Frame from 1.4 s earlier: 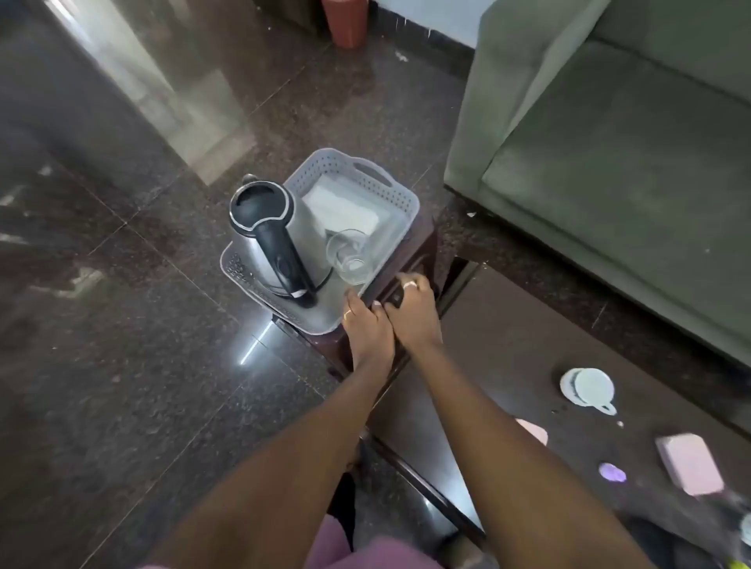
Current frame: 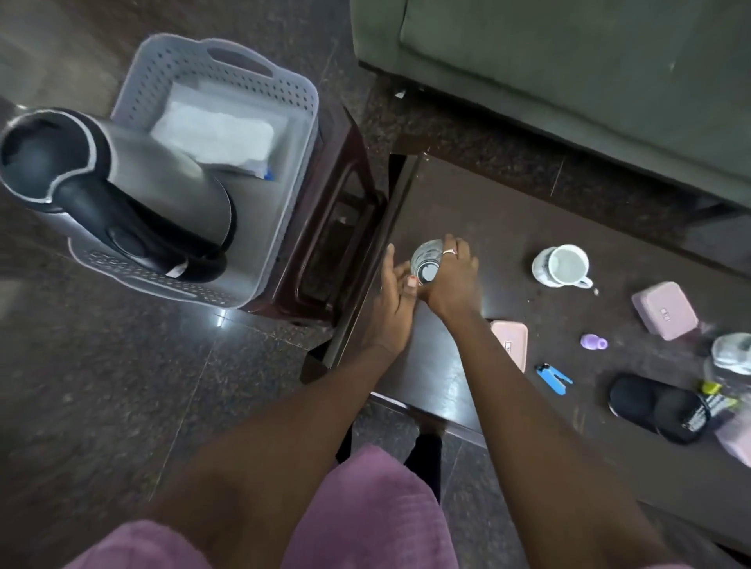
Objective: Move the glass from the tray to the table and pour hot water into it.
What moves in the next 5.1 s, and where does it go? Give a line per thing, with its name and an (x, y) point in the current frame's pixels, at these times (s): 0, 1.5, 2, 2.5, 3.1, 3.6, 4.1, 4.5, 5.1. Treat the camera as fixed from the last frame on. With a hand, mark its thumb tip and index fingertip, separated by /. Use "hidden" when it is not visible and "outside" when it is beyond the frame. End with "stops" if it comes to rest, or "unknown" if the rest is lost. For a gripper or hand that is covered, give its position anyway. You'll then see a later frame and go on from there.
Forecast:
clear drinking glass: (428, 262) (442, 271) stops
steel kettle with black handle: (123, 194) (102, 179) (282, 101) (559, 318) (528, 327) (545, 328) (554, 339) stops
left hand: (410, 277)/(389, 247) (28, 227)/outside (139, 109)/(184, 104) (427, 304)/(426, 280) (418, 327)/(419, 281) (444, 299)/(415, 245) (440, 293)/(422, 246) stops
right hand: (412, 282)/(447, 233) (98, 220)/(118, 213) (294, 93)/(330, 84) (589, 312)/(612, 306) (523, 300)/(550, 291) (532, 300)/(563, 281) (534, 306)/(561, 289) (532, 307)/(555, 290) (532, 309)/(555, 294)

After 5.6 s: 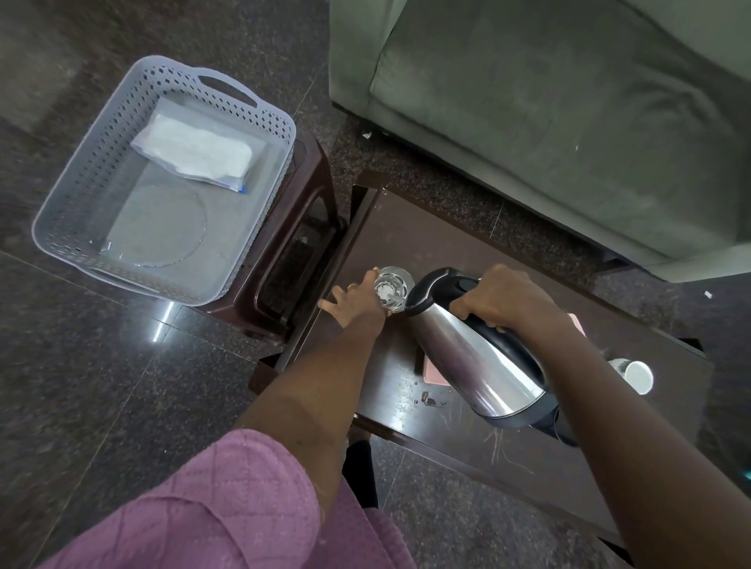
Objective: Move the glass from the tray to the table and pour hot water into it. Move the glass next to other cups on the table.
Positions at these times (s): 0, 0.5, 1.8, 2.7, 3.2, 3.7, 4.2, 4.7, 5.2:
steel kettle with black handle: (474, 348) (474, 347) (467, 347) (468, 350) (467, 350) (362, 267) (125, 165) (105, 177) (110, 188)
left hand: (389, 305)/(374, 269) (387, 308)/(373, 270) (391, 304)/(374, 268) (390, 313)/(371, 271) (357, 292)/(360, 286) (195, 225)/(194, 208) (75, 275)/(57, 229) (94, 267)/(77, 236) (168, 292)/(173, 276)
right hand: (459, 316)/(478, 312) (458, 314)/(476, 315) (459, 322)/(470, 317) (457, 324)/(471, 312) (487, 347)/(503, 349) (406, 295)/(429, 293) (168, 200)/(194, 208) (141, 217)/(145, 219) (154, 240)/(178, 221)

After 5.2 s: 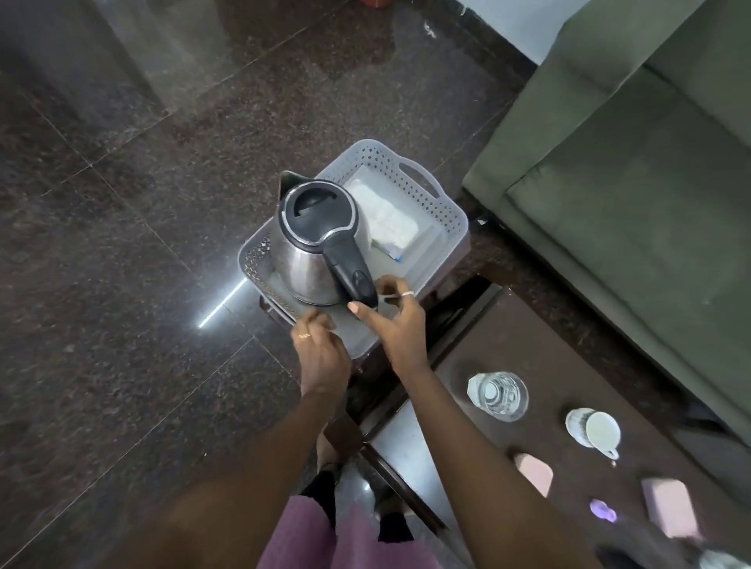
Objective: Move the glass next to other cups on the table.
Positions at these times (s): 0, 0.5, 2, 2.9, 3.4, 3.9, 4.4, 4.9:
clear drinking glass: (500, 395) (494, 389) (657, 460) (662, 465) (656, 462) (653, 457) (652, 456) (658, 463)
small pink lidded box: (670, 507) (670, 507) (670, 507) (654, 496) (653, 546) stops
left hand: (325, 340)/(334, 327) (464, 393)/(472, 382) (632, 474)/(645, 436) (661, 492)/(656, 440) (661, 489)/(651, 436) (660, 486)/(652, 434) (647, 476)/(652, 435) (586, 403)/(592, 372)
right hand: (351, 303)/(370, 290) (473, 403)/(506, 360) (640, 475)/(670, 440) (649, 521)/(673, 495) (642, 531)/(656, 501) (666, 494)/(684, 446) (661, 494)/(686, 444) (615, 413)/(617, 394)

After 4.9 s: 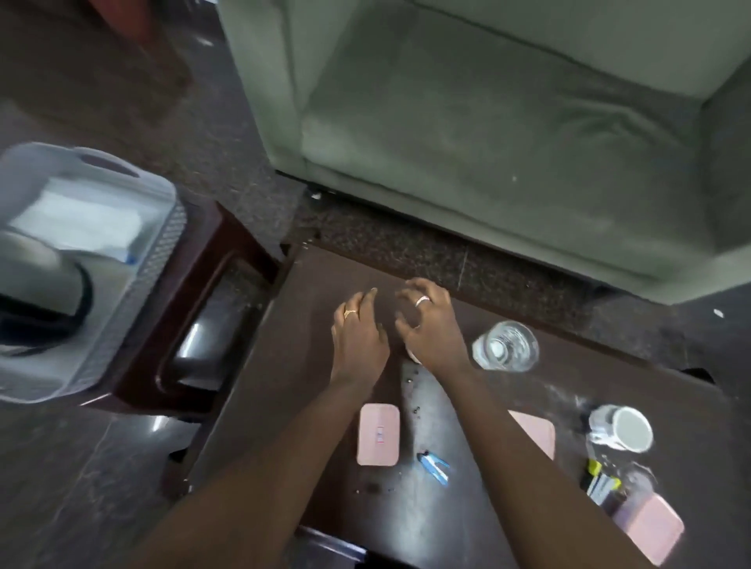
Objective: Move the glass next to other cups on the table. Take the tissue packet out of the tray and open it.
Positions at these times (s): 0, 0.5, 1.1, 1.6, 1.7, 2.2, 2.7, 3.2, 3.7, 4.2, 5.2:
clear tissue packet with blue zip: (80, 221) (80, 221) (81, 216) (153, 158) (209, 182) (342, 307) (342, 313) (337, 315) (302, 345) (277, 331) (335, 295)
white tissues: (80, 223) (80, 223) (84, 218) (155, 156) (209, 175) (345, 302) (352, 306) (348, 314) (301, 357) (281, 344) (319, 285)
left hand: (376, 321)/(369, 285) (125, 237)/(97, 206) (101, 240)/(78, 230) (114, 202)/(78, 178) (159, 207)/(123, 199) (329, 314)/(323, 302) (313, 319)/(310, 316) (330, 376)/(328, 346) (265, 325)/(265, 311) (211, 292)/(213, 286) (340, 294)/(331, 285)
right hand: (399, 317)/(398, 297) (150, 221)/(153, 210) (113, 231)/(118, 232) (198, 173)/(201, 165) (253, 203)/(255, 195) (356, 341)/(342, 339) (339, 366)/(356, 348) (328, 348)/(315, 345) (289, 310)/(281, 307) (341, 300)/(330, 295) (345, 308)/(357, 311)

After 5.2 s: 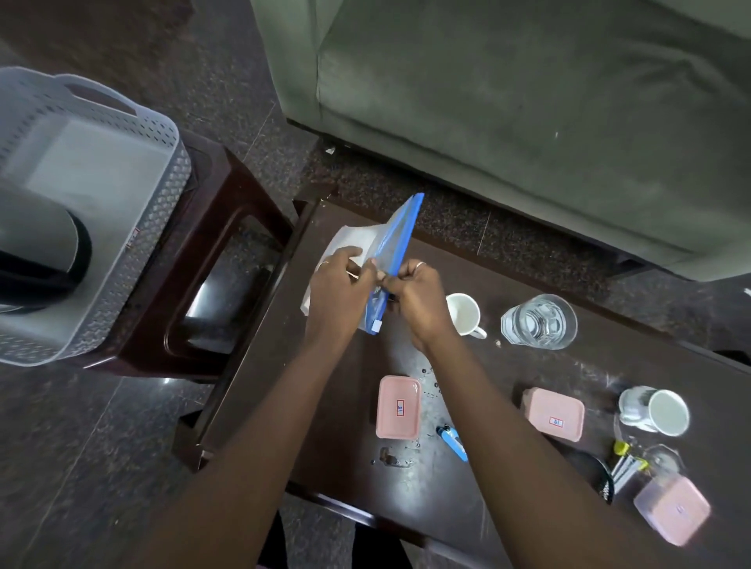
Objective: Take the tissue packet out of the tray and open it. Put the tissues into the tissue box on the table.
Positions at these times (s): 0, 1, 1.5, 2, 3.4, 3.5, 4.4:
clear tissue packet with blue zip: (364, 260) (380, 305) (368, 307) (398, 308) (394, 322) stops
white tissues: (346, 249) (347, 304) (332, 307) (366, 309) (577, 363) (604, 380) (642, 515)
left hand: (369, 259)/(359, 249) (394, 327)/(398, 309) (393, 318)/(398, 298) (407, 301)/(421, 290) (421, 342)/(428, 315) (421, 348)/(428, 314) (422, 370)/(421, 324)
right hand: (375, 275)/(390, 279) (390, 323)/(390, 321) (397, 309)/(389, 297) (422, 294)/(414, 300) (536, 356)/(555, 341) (548, 372)/(564, 360) (608, 493)/(618, 484)

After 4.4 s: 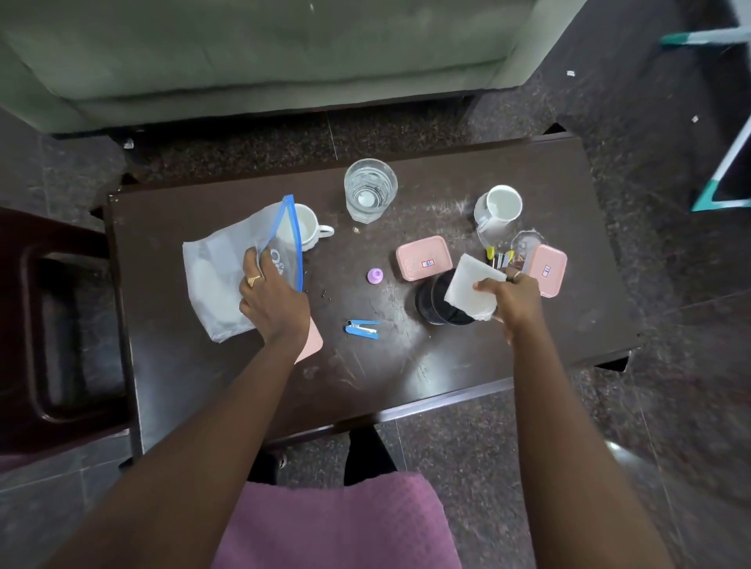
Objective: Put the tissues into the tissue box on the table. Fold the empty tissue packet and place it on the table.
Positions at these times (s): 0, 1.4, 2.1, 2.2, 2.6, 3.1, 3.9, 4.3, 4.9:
clear tissue packet with blue zip: (243, 270) (241, 273) (189, 260) (187, 252) (183, 250) (182, 247) (192, 246) (197, 240) (170, 225)
white tissues: (474, 287) (445, 298) (409, 291) (409, 291) (409, 291) (409, 291) (409, 291) hidden hidden
left hand: (296, 291)/(266, 252) (274, 294)/(265, 252) (210, 265)/(195, 243) (214, 265)/(194, 247) (158, 242)/(165, 227) (139, 229)/(144, 217) (105, 237)/(118, 228) (99, 234)/(109, 224) (119, 242)/(118, 227)
right hand: (474, 290)/(480, 279) (478, 292)/(484, 280) (251, 246)/(246, 248) (238, 240)/(231, 239) (180, 244)/(179, 220) (168, 220)/(157, 209) (235, 216)/(234, 203) (269, 211)/(273, 188) (182, 156)/(164, 152)

